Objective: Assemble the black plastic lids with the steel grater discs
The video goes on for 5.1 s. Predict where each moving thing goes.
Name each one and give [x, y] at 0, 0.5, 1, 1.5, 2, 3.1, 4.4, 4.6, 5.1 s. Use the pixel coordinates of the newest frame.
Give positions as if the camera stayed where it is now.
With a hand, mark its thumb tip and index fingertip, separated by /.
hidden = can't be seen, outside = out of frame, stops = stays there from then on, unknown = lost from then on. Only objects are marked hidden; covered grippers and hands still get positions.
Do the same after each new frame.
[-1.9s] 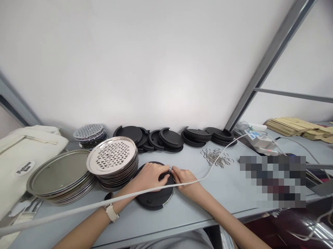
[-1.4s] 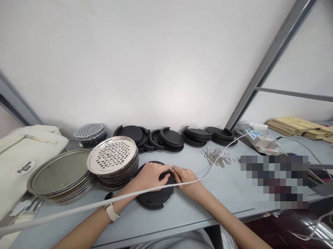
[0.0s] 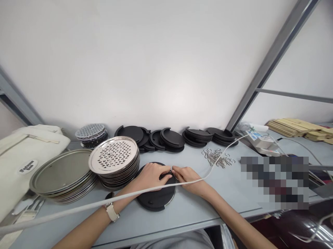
right hand: [174, 171]/[175, 179] [174, 171]/[175, 179] [174, 172]/[176, 180] [174, 172]/[179, 181] [176, 174]/[178, 181] [176, 170]/[178, 176] [179, 168]/[175, 169] [178, 170]/[172, 170] [178, 171]/[170, 164]

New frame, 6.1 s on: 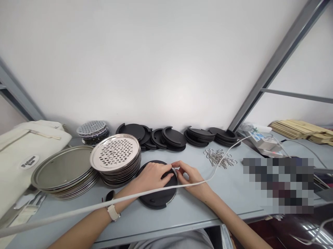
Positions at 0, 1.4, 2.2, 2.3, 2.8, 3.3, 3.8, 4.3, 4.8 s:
right hand: [178, 172]/[171, 169] [178, 173]/[172, 171] [177, 172]/[170, 168] [178, 170]/[171, 168] [178, 170]/[174, 166] [173, 164]/[172, 156] [173, 166]/[171, 158] [174, 164]/[172, 155] [176, 166]/[173, 156]

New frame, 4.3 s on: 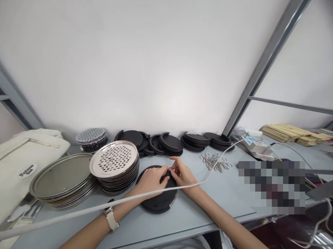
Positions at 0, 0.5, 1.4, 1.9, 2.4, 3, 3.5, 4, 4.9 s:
right hand: [171, 169]/[169, 160] [174, 171]/[170, 161] [176, 168]/[176, 164] [175, 170]/[171, 171] [176, 172]/[170, 169] [175, 170]/[170, 171] [174, 171]/[171, 170] [174, 171]/[170, 171] [174, 170]/[166, 165]

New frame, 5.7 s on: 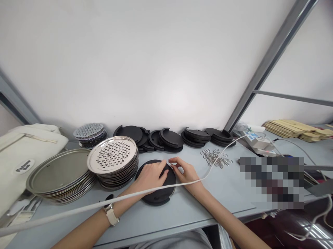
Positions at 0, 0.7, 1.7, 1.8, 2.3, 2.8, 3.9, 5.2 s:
right hand: [174, 166]/[169, 163] [174, 166]/[169, 165] [172, 167]/[169, 166] [172, 167]/[168, 165] [173, 167]/[169, 167] [173, 169]/[170, 169] [176, 168]/[170, 166] [174, 170]/[168, 171]

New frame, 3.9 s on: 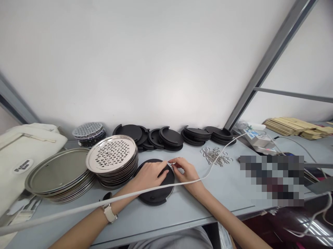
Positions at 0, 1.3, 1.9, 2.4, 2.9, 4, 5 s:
right hand: [175, 167]/[169, 165] [173, 168]/[167, 170] [173, 170]/[167, 173] [173, 170]/[168, 174] [174, 171]/[170, 173] [174, 172]/[176, 169] [174, 172]/[176, 170]

